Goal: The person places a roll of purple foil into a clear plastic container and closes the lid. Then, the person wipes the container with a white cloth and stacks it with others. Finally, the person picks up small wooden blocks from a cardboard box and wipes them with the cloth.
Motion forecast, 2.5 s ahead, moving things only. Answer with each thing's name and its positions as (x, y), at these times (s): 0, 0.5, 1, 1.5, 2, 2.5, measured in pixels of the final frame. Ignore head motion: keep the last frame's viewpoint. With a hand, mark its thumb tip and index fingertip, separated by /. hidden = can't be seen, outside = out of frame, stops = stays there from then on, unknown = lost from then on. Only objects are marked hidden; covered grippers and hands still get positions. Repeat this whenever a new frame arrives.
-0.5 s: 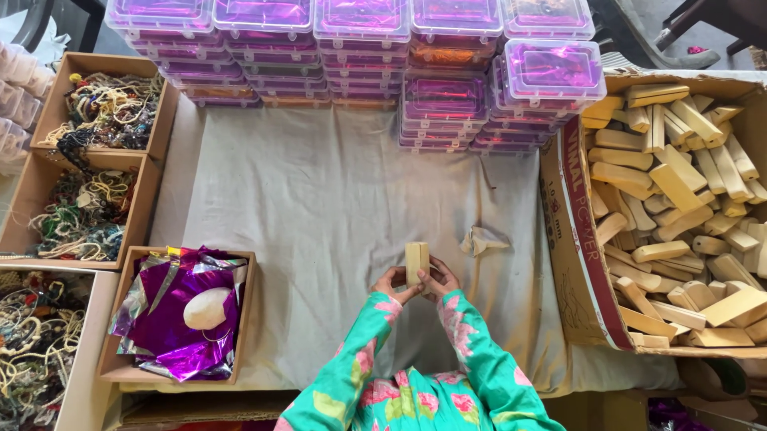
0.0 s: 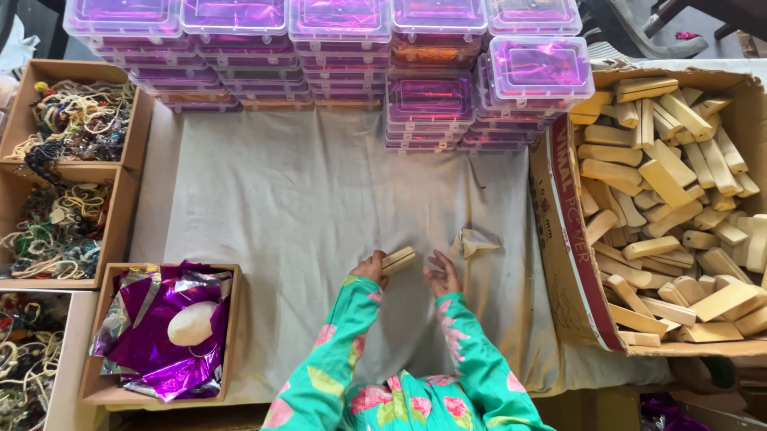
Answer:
left hand: (386, 277)/(384, 257) (386, 276)/(384, 254) (383, 269)/(386, 245) (383, 274)/(382, 253) (383, 272)/(378, 238) (380, 271)/(380, 250)
right hand: (425, 270)/(436, 251) (429, 258)/(436, 228) (411, 267)/(407, 244) stops

